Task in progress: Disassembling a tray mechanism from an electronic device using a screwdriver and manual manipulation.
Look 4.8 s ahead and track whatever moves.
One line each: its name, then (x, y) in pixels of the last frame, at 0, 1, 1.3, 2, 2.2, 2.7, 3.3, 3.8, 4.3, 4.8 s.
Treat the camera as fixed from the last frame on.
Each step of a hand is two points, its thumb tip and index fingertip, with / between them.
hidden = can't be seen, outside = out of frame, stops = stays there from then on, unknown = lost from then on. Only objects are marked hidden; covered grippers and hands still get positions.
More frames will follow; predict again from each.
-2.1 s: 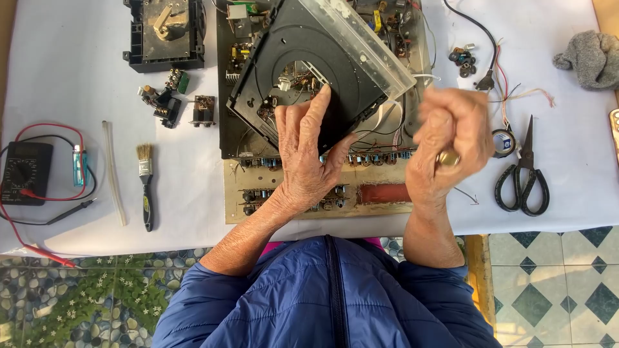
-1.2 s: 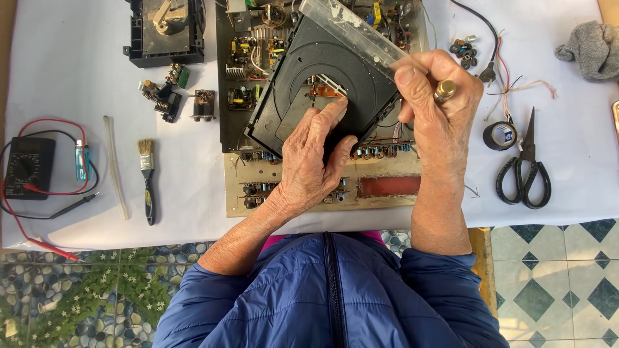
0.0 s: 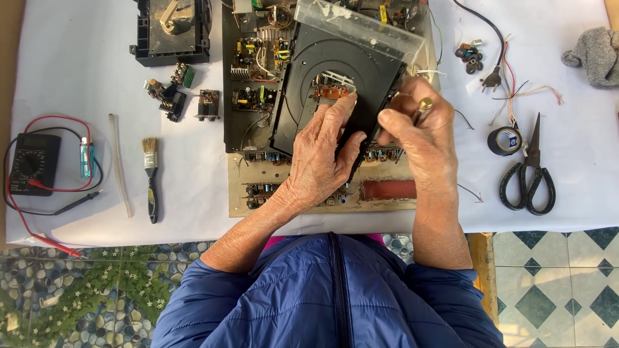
black disc tray assembly with clear front panel: (339, 85) (357, 89) (347, 101) (347, 87) (350, 91) (363, 88) (371, 92) (370, 91) (377, 79) (374, 78)
clear screwdriver with brass cap: (421, 111) (396, 120) (388, 124) (341, 166) (340, 164) (342, 155) (348, 157) (349, 151) (382, 151) hidden
left hand: (359, 129)/(357, 95) (298, 114)/(300, 94) (288, 109)/(286, 95) (287, 106)/(282, 90) (289, 107)/(286, 90) (296, 118)/(296, 99) (298, 126)/(304, 109) (297, 127)/(309, 115) (354, 155)/(341, 130) (365, 145)/(354, 127)
right hand: (381, 112)/(386, 95) (371, 115)/(410, 81) (365, 125)/(396, 83) (316, 171)/(327, 152) (315, 172)/(328, 157) (321, 149)/(330, 135) (328, 147)/(334, 150) (324, 144)/(330, 147) (356, 140)/(350, 130) (356, 141)/(370, 105)

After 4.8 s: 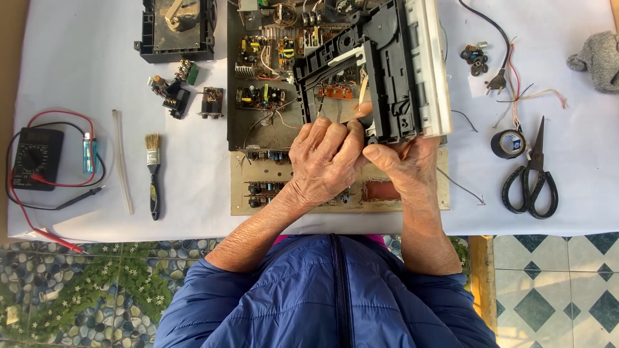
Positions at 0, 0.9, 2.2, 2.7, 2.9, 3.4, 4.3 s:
black disc tray assembly with clear front panel: (377, 75) (374, 111) (160, 34) (44, 35) (41, 47) (89, 52) (100, 55)
clear screwdriver with brass cap: hidden hidden (490, 137) (501, 152) (499, 152) (503, 165) (503, 188)
left hand: (367, 143)/(356, 125) (318, 124)/(334, 115) (144, 11)/outside (24, 43)/outside (34, 62)/outside (66, 53)/(46, 45) (183, 15)/(144, 7)
right hand: (358, 139)/(373, 103) (439, 89)/(420, 83) (468, 114)/(462, 101) (490, 124)/(482, 118) (488, 126)/(482, 119) (496, 135)/(491, 132) (493, 163)/(490, 154)

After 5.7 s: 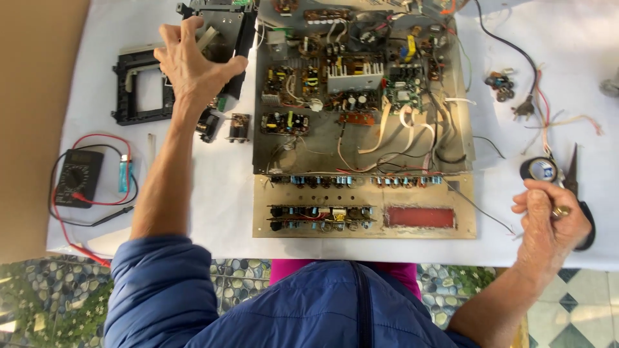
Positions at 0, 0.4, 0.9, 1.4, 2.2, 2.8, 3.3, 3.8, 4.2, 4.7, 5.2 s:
black plastic drive frame with green circuit board: (219, 48) (354, 129) (370, 146) (413, 142) (382, 156) (388, 155) (378, 143) (366, 142) stops
dark metal plate with ribbon cable: (215, 43) (342, 143) (369, 163) (410, 168) (386, 174) (388, 196) (382, 179) (378, 170) (379, 173) (379, 175) (404, 171)
clear screwdriver with brass cap: (551, 217) (517, 209) (466, 205) (457, 209) (451, 138) (472, 120) (528, 114) (560, 156) (557, 153) (421, 201) (455, 186)
white flat cable: hidden hidden hidden hidden (507, 132) hidden hidden (511, 133) (517, 130) (520, 137) (520, 137)
left hand: (238, 63)/(205, 27) (357, 180)/(338, 117) (372, 201)/(376, 142) (401, 212)/(418, 141) (406, 208)/(374, 155) (343, 156)/(348, 140) (333, 148)/(335, 129) (326, 145)/(325, 130) stops
right hand: (536, 190)/(528, 183) (504, 186)/(496, 180) (442, 189)/(438, 181) (505, 158)/(466, 149) (425, 148)/(414, 136) (444, 130)/(433, 110) (497, 115)/(494, 113) (518, 132)/(524, 130) (522, 133)/(529, 133) (414, 185)/(399, 172) (433, 171)/(413, 166)

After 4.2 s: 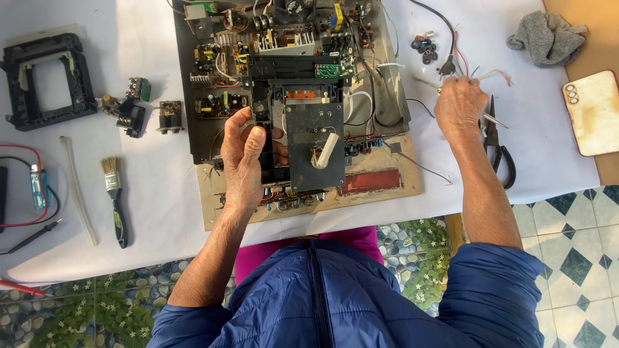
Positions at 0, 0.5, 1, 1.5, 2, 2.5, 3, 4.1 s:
black plastic drive frame with green circuit board: (295, 118) (297, 119) (297, 116) (302, 117) (308, 110) (314, 103) stops
dark metal plate with ribbon cable: (315, 146) (316, 148) (338, 140) (402, 65) (119, 124) (175, 177) (162, 178) (162, 178)
clear screwdriver with brass cap: (474, 109) (358, 167) (384, 147) (446, 90) (159, 47) (176, 122) (168, 109) (393, 105)
left hand: (257, 127)/(256, 111) (257, 127)/(256, 112) (255, 127)/(254, 108) (262, 132)/(254, 113) (263, 129)/(284, 135) (258, 124)/(277, 132) (268, 131)/(287, 139) (268, 120)/(264, 99)
right hand: (444, 94)/(450, 94) (351, 152)/(333, 142) (363, 135)/(345, 133) (438, 57)/(424, 53) (112, 106)/(132, 99) (155, 161)/(163, 167) (145, 104)/(162, 93) (378, 82)/(374, 66)

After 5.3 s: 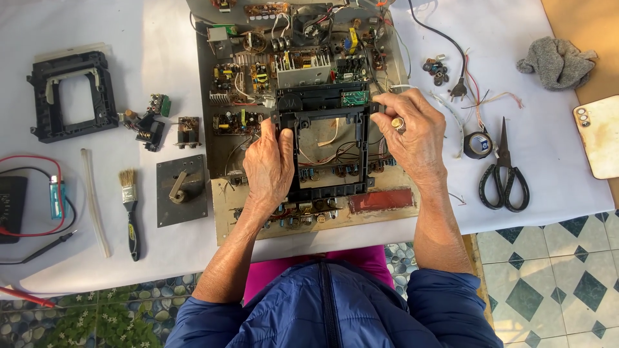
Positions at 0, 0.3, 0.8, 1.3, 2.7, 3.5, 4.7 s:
clear screwdriver with brass cap: (398, 124) (482, 150) (383, 150) (320, 159) (315, 151) (314, 173) (361, 139)
right hand: (372, 108)/(374, 98) (470, 117)/(445, 114) (398, 159)/(376, 152) (311, 169)/(312, 167) (307, 153)/(300, 140) (305, 170)/(293, 164) (358, 139)/(359, 132)

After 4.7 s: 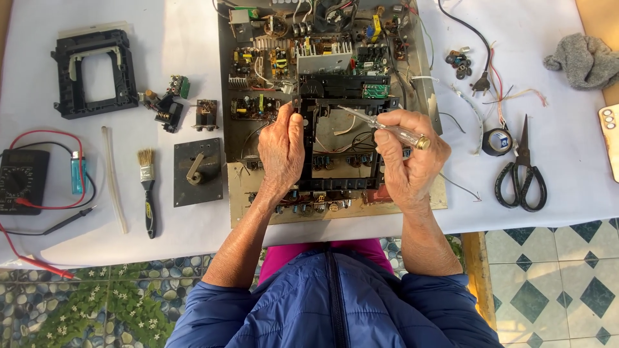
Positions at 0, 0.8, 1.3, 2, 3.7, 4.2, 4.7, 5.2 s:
clear screwdriver with brass cap: (385, 127) (382, 134) (371, 134) (419, 133) hidden (383, 128) (376, 128) (359, 138)
right hand: (381, 127)/(383, 120) (382, 133)/(382, 126) (366, 134)/(367, 126) (418, 128)/(417, 126) unknown

